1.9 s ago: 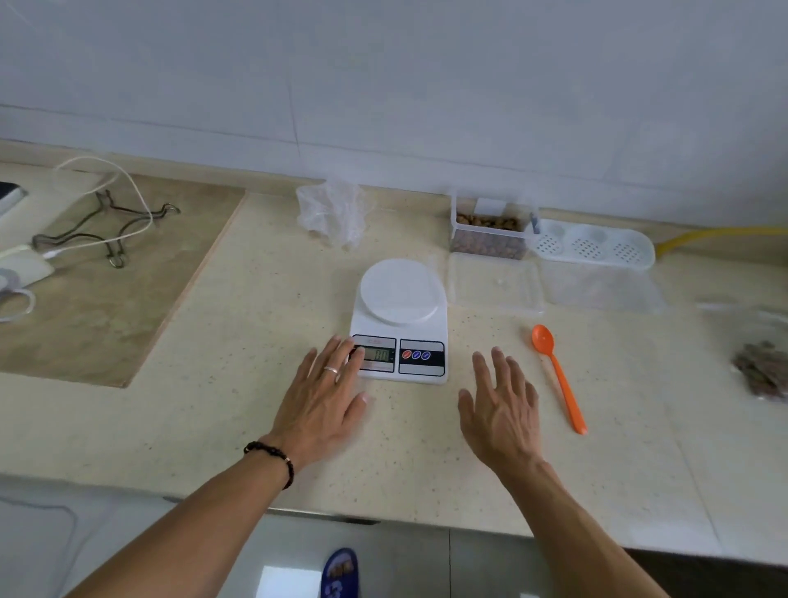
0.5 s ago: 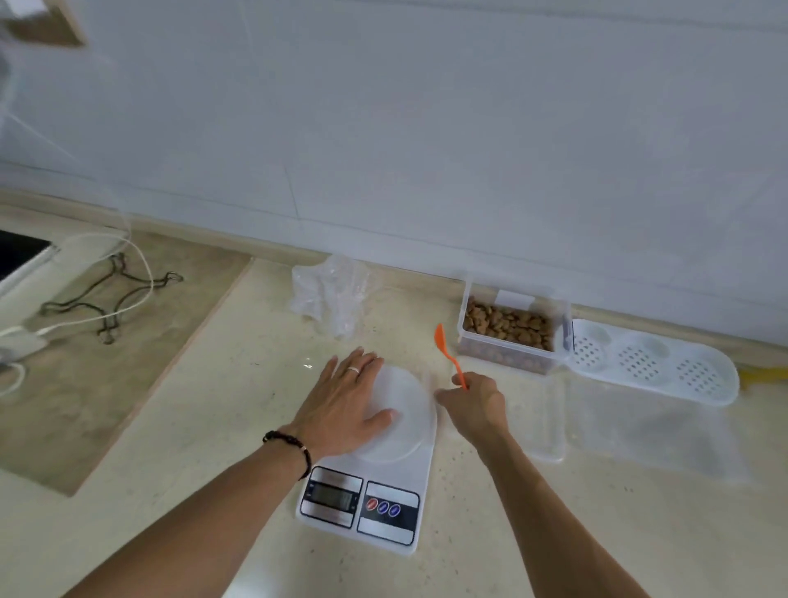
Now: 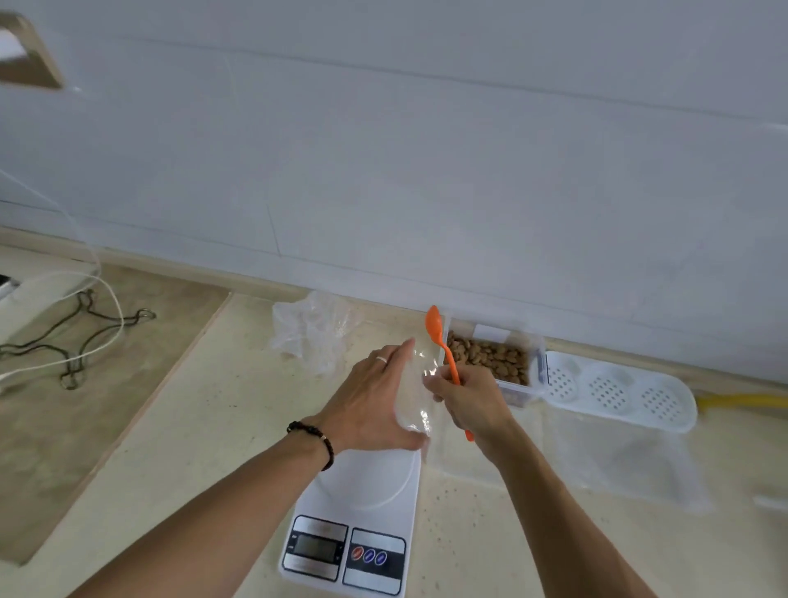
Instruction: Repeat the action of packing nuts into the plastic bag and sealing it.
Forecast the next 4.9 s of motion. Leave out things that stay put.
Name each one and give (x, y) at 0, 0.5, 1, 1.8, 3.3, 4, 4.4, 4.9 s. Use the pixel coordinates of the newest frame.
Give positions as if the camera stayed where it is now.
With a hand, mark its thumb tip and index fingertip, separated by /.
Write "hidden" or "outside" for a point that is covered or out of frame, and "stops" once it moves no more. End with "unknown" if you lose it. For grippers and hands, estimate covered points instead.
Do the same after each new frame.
orange plastic spoon: (453, 370) (458, 350) (465, 334) (538, 367) (519, 331) (524, 373) (531, 368) (512, 330)
clear zip bag: (414, 392) (410, 365) (428, 357) (436, 342) (470, 339) (448, 339) (448, 339) (466, 339)
left hand: (429, 438)/(415, 336) (424, 414)/(430, 317) (441, 418)/(446, 340) (454, 371)/(443, 317) (489, 362)/(468, 325) (459, 365)/(448, 316) (460, 362)/(447, 311) (483, 363)/(460, 325)
right hand: (427, 378)/(428, 389) (425, 366)/(423, 367) (444, 356)/(447, 366) (544, 371)/(533, 364) (532, 334)/(519, 335) (545, 377)/(530, 369) (555, 388)/(550, 375) (532, 334)/(517, 331)

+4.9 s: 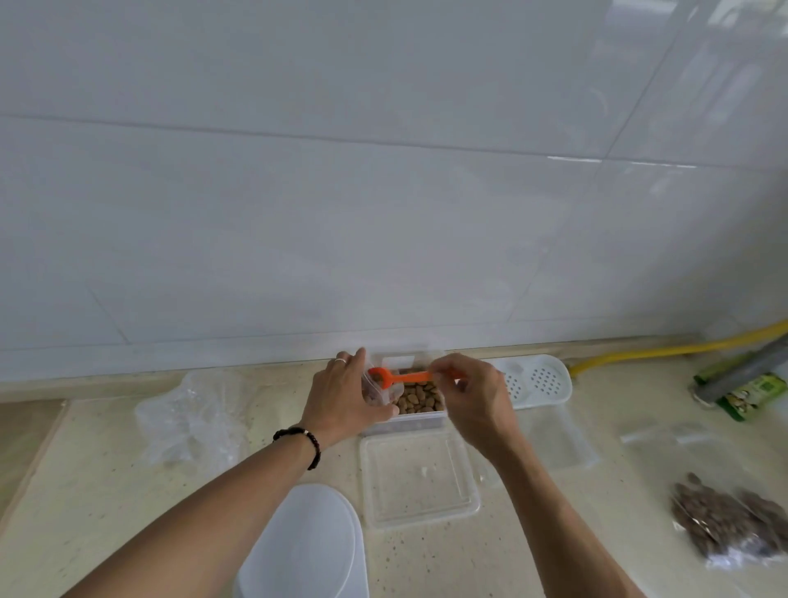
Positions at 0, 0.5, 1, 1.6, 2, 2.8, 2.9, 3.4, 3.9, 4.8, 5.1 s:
orange plastic spoon: (421, 377) (460, 391) (431, 396) (411, 371) (459, 389) (438, 380) (437, 372) (458, 380) (556, 591) outside outside
clear zip bag: (378, 388) (364, 391) (355, 391) (371, 388) (361, 393) (359, 386) (365, 383) (390, 396) (484, 547) outside (330, 570)
left hand: (400, 407)/(368, 372) (382, 412)/(350, 348) (372, 410)/(341, 351) (397, 400)/(360, 353) (379, 415)/(345, 354) (376, 406)/(341, 345) (382, 402)/(346, 341) (416, 413)/(369, 335) (525, 578)/(470, 443) outside/(399, 465) (308, 505)/(311, 522)
right hand: (439, 371)/(425, 372) (476, 386)/(462, 382) (455, 409)/(447, 399) (429, 366)/(416, 369) (478, 384)/(462, 380) (466, 396)/(457, 384) (465, 384)/(455, 374) (495, 388)/(471, 376) outside (455, 557)/(436, 563) (411, 494)/(390, 508)

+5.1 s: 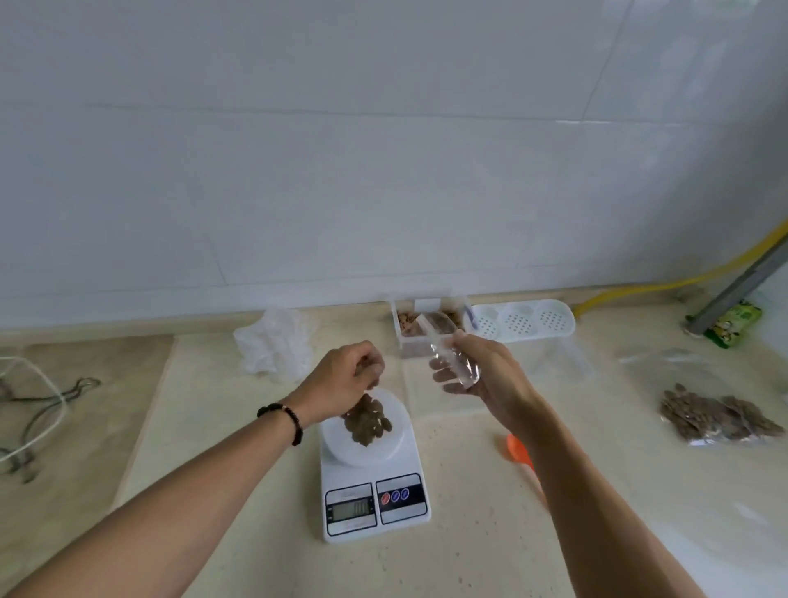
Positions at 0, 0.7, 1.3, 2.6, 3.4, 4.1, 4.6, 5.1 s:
clear zip bag: (400, 385) (363, 416) (363, 430) (371, 413) (405, 325) (426, 296) (501, 289) (625, 312)
left hand: (377, 364)/(381, 373) (341, 395)/(340, 379) (327, 537)/(303, 494) (396, 391)/(389, 358) (395, 286)/(394, 294) (416, 230)/(418, 241) (516, 226)/(518, 238) (646, 259)/(649, 268)
right hand: (450, 339)/(436, 353) (428, 383)/(439, 368) (403, 478)/(406, 432) (450, 404)/(461, 399) (431, 305)/(432, 323) (452, 243)/(452, 255) (540, 234)/(534, 248) (660, 288)/(655, 298)

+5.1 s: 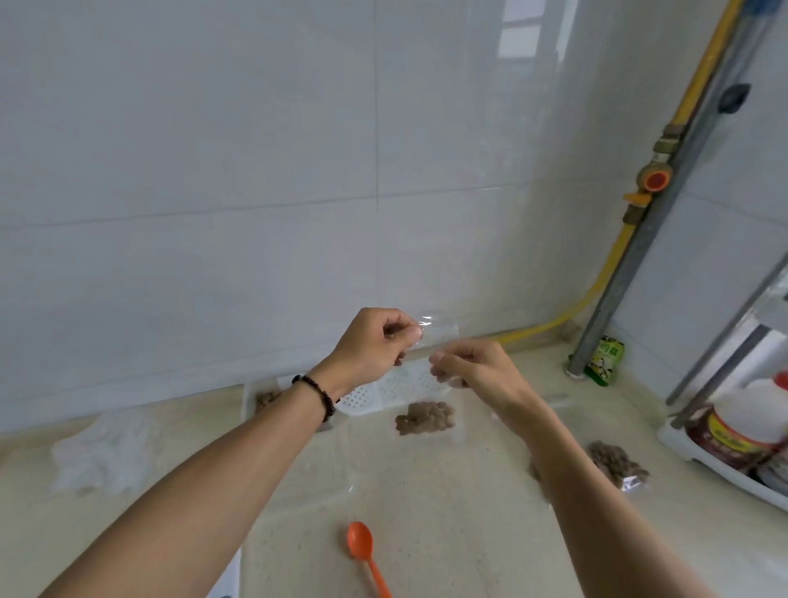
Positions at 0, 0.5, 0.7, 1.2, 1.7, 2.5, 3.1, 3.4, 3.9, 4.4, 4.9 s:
clear zip bag: (425, 382) (556, 444) (560, 455) (549, 448) stops
clear zip bag: hidden hidden hidden hidden (421, 429) (411, 407) (237, 494) (196, 530) (191, 535) stops
left hand: (415, 330)/(418, 339) (530, 408)/(524, 372) (546, 456)/(541, 418) (534, 467)/(519, 430) (402, 461)/(388, 423) (398, 404)/(393, 385) (191, 482)/(204, 466) (139, 503)/(159, 489) (115, 585)/(113, 551) outside outside
right hand: (434, 359)/(433, 369) (595, 436)/(584, 433) (585, 433)/(577, 425) (563, 449)/(556, 427) (445, 427)/(457, 412) (433, 397)/(430, 395) (286, 476)/(289, 464) (250, 510)/(241, 515) (243, 545)/(260, 524) outside outside

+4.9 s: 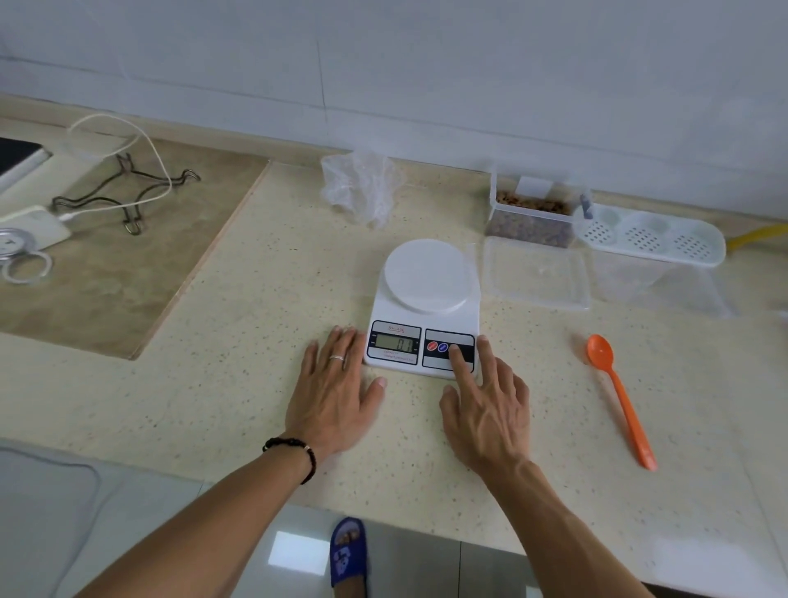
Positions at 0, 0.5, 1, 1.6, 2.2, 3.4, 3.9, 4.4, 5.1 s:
orange plastic spoon: (621, 396) (621, 396) (621, 396) (560, 265) (514, 204) (552, 160) (585, 173) (556, 184) (610, 125)
clear zip bag: (431, 276) (431, 276) (431, 276) (431, 276) (460, 259) (496, 205) (488, 195) (477, 198) (520, 172)
left hand: (379, 375)/(360, 327) (380, 377)/(360, 329) (467, 368)/(458, 332) (447, 267)/(434, 247) (461, 241)/(448, 210) (524, 213)/(507, 166) (507, 199)/(487, 167) (495, 200)/(476, 175) (538, 182)/(512, 155)
right hand: (452, 390)/(462, 351) (451, 389)/(462, 350) (597, 389)/(627, 364) (543, 289)/(544, 284) (497, 240)/(494, 231) (526, 203)/(520, 200) (595, 192)/(580, 190) (557, 202)/(551, 198) (619, 156)/(618, 151)

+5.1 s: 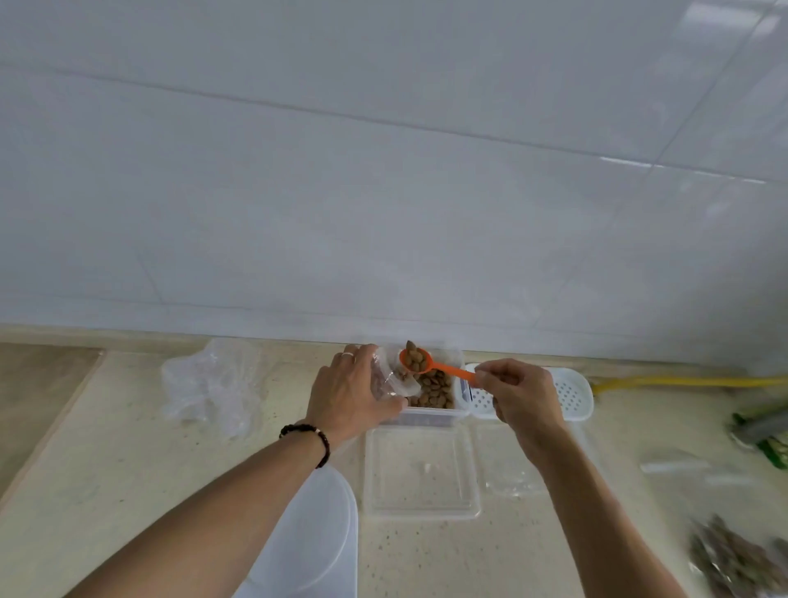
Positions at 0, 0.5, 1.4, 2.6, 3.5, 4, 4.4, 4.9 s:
orange plastic spoon: (458, 372) (463, 362) (423, 392) (433, 403) (432, 367) (469, 388) (419, 388) (446, 382)
clear zip bag: (389, 376) (389, 371) (353, 375) (367, 377) (386, 369) (369, 375) stops
left hand: (405, 397)/(379, 358) (401, 388)/(374, 344) (363, 393)/(347, 345) (371, 397)/(361, 341) (393, 384)/(375, 332) (374, 395)/(362, 344) (373, 398)/(362, 340) (373, 393)/(363, 348)
right hand: (478, 376)/(475, 375) (484, 370)/(474, 363) (444, 405)/(433, 397) (454, 405)/(438, 404) (458, 368)/(439, 367) (488, 389)/(471, 386) (438, 391)/(422, 386) (465, 399)/(456, 390)

